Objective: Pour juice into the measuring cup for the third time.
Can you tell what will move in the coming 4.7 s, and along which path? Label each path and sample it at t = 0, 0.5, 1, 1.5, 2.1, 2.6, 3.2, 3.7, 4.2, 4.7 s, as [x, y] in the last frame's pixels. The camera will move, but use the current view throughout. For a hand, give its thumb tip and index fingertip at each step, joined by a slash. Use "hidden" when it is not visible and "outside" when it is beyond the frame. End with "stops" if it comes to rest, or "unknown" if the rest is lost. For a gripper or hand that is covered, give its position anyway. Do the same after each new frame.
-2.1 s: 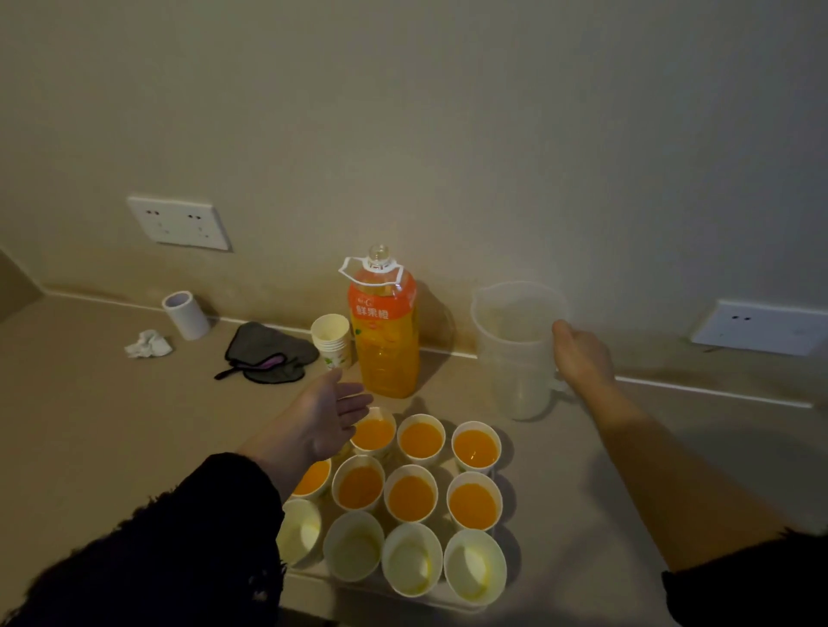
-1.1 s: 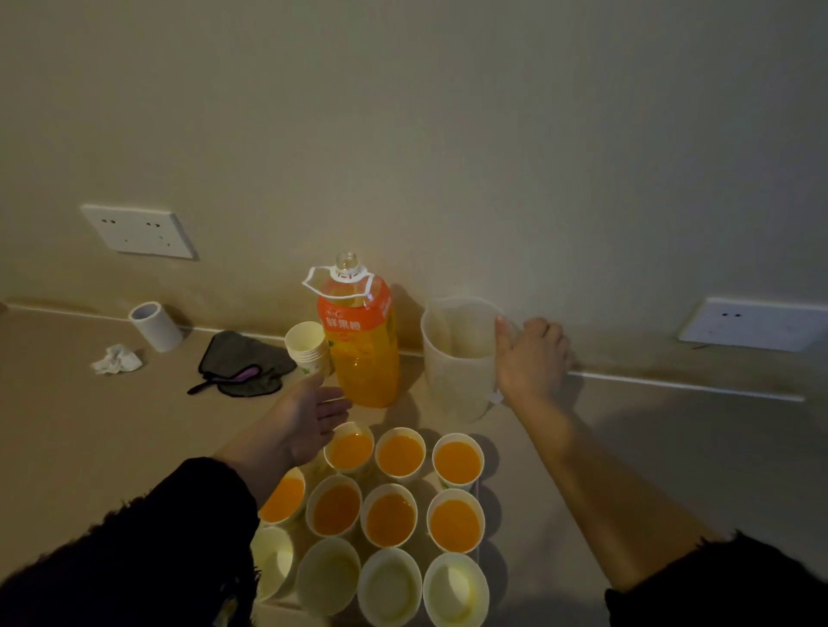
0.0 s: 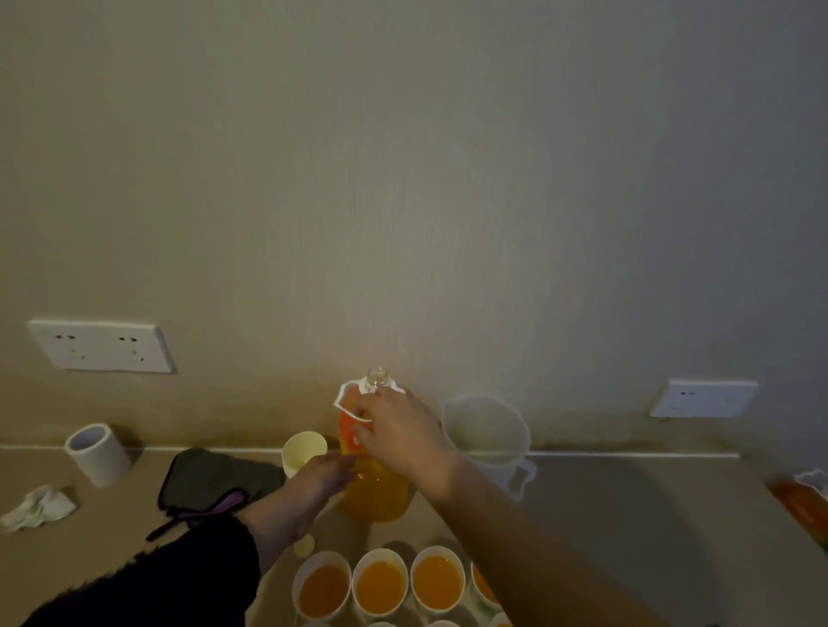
large orange juice bottle: [374, 459] [374, 455] [376, 459] [375, 461] [373, 451] [378, 427] [399, 404] [387, 409] [372, 422] [364, 430]
left hand: [357, 452]/[360, 457] [365, 450]/[357, 458] [372, 445]/[350, 443] [366, 476]/[344, 428] [382, 477]/[357, 406] [392, 444]/[361, 381] [411, 437]/[379, 357] [408, 430]/[387, 347] [379, 446]/[382, 356] [362, 453]/[382, 369]
right hand: [355, 415]/[351, 410] [352, 403]/[354, 412] [354, 418]/[364, 425] [361, 429]/[386, 438] [358, 382]/[383, 402] [359, 328]/[372, 333] [410, 277]/[420, 276] [421, 312]/[431, 328] [415, 369]/[453, 359] [415, 391]/[450, 395]

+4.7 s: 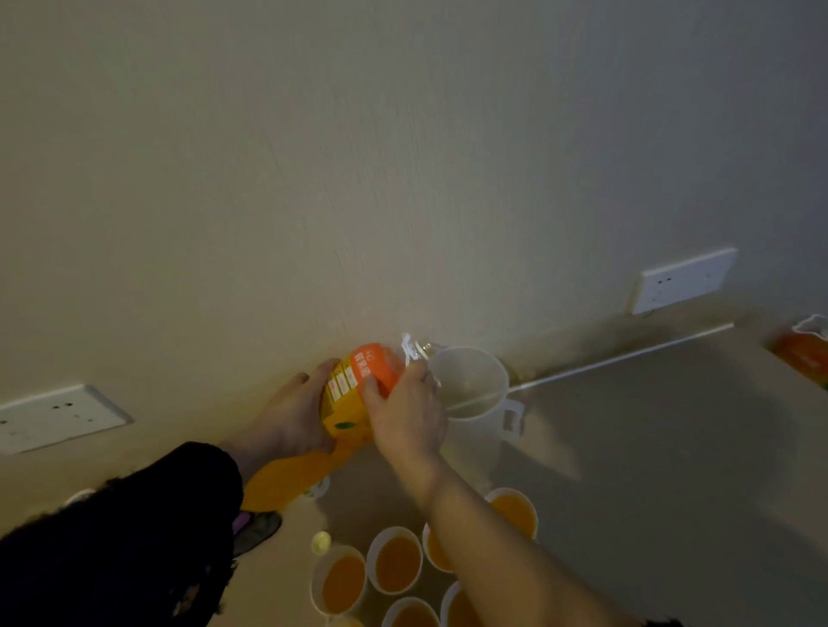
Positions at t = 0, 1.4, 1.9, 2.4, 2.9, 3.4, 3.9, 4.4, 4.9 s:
right hand: [367, 371]/[410, 362] [379, 378]/[414, 378] [381, 377]/[414, 380] stops

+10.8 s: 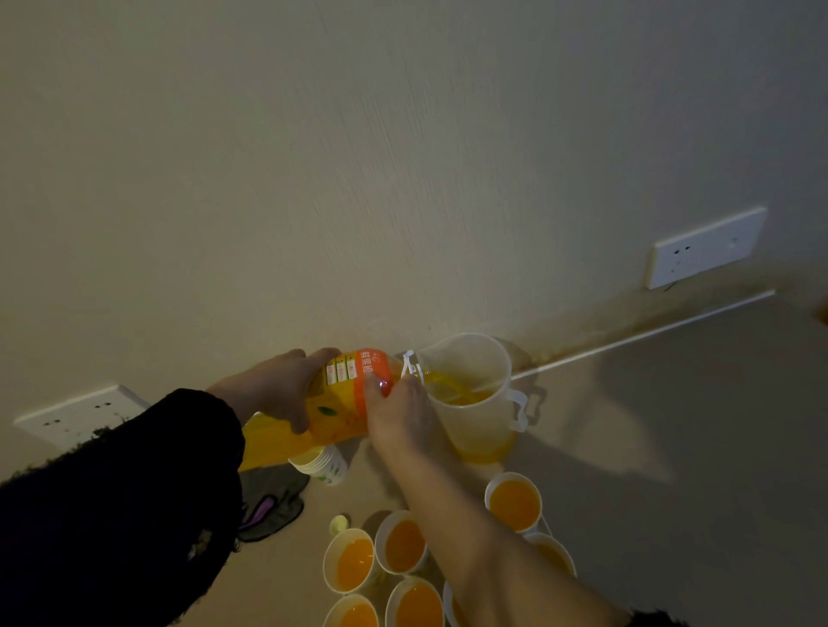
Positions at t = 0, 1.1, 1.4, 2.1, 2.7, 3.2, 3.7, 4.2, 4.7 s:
large orange juice bottle: [322, 407] [322, 408] [322, 409] [325, 409] [326, 407] [327, 409] [328, 399] [312, 370] [356, 401]
left hand: [308, 431]/[335, 346] [306, 434]/[335, 350] [304, 432]/[333, 350] [307, 433]/[336, 351] [309, 430]/[339, 349] [313, 433]/[341, 350] [330, 426]/[338, 334] [309, 406]/[272, 333] [327, 411]/[285, 364]
right hand: [372, 366]/[401, 373] [372, 367]/[400, 373] [370, 367]/[398, 374] [372, 368]/[402, 372] [374, 367]/[403, 372] [374, 367]/[409, 362] [370, 312]/[389, 309] [196, 219]/[221, 252] [263, 318]/[280, 327]

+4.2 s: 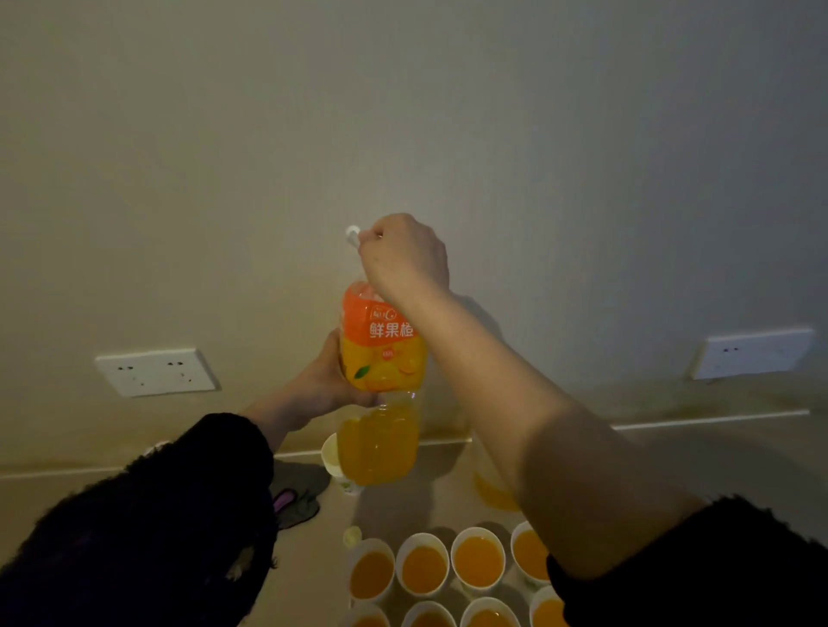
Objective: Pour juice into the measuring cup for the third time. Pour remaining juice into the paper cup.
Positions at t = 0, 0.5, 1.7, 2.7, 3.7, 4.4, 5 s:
clear plastic measuring jug: [492, 476] [492, 476] [492, 476] [525, 434] [579, 425] [580, 573] outside
large orange juice bottle: [382, 375] [412, 414] [404, 436] [405, 428] stops
left hand: [384, 405]/[359, 333] [390, 415]/[354, 365] [363, 426]/[359, 407] [373, 422]/[380, 421] [392, 432]/[400, 438] [389, 495]/[399, 506] [334, 600]/[352, 618]
right hand: [357, 225]/[367, 255] [368, 317]/[380, 328] [370, 386]/[382, 394] [550, 417]/[547, 450] [602, 353]/[609, 392] [627, 463]/[643, 483] [511, 508]/[546, 530]

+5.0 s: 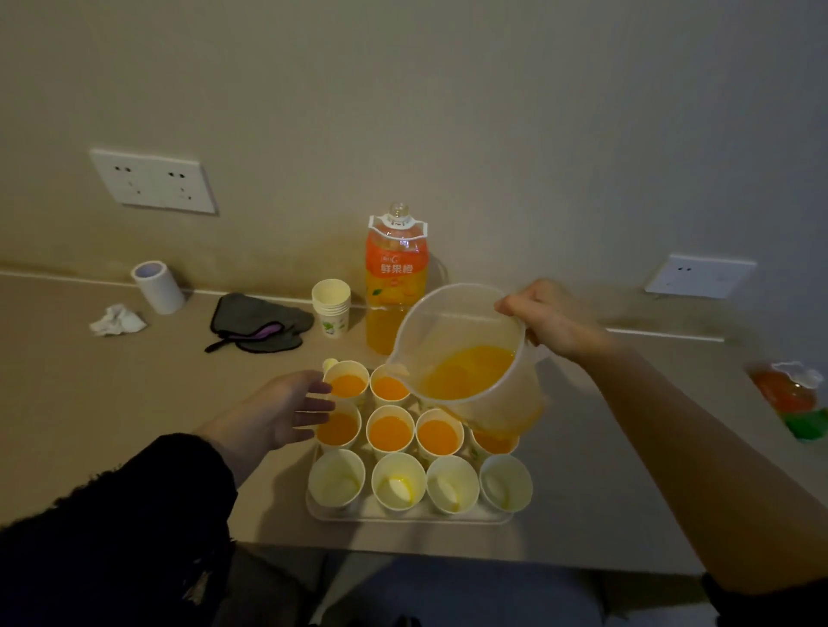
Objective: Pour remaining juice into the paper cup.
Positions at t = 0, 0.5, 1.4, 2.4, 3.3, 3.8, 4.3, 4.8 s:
clear plastic measuring jug: [468, 358] [430, 378] [420, 380] [406, 385] [402, 391] stops
left hand: [325, 378]/[336, 396] [296, 393]/[316, 408] [308, 396]/[309, 434] [305, 401]/[311, 445] [307, 406]/[312, 451] [305, 408]/[309, 452] [301, 413]/[306, 458] [304, 415]/[307, 460]
right hand: [492, 305]/[511, 336] [423, 326]/[456, 341] [399, 333]/[443, 337] [388, 347]/[429, 343] [386, 355]/[426, 349] [376, 351]/[423, 345] stops

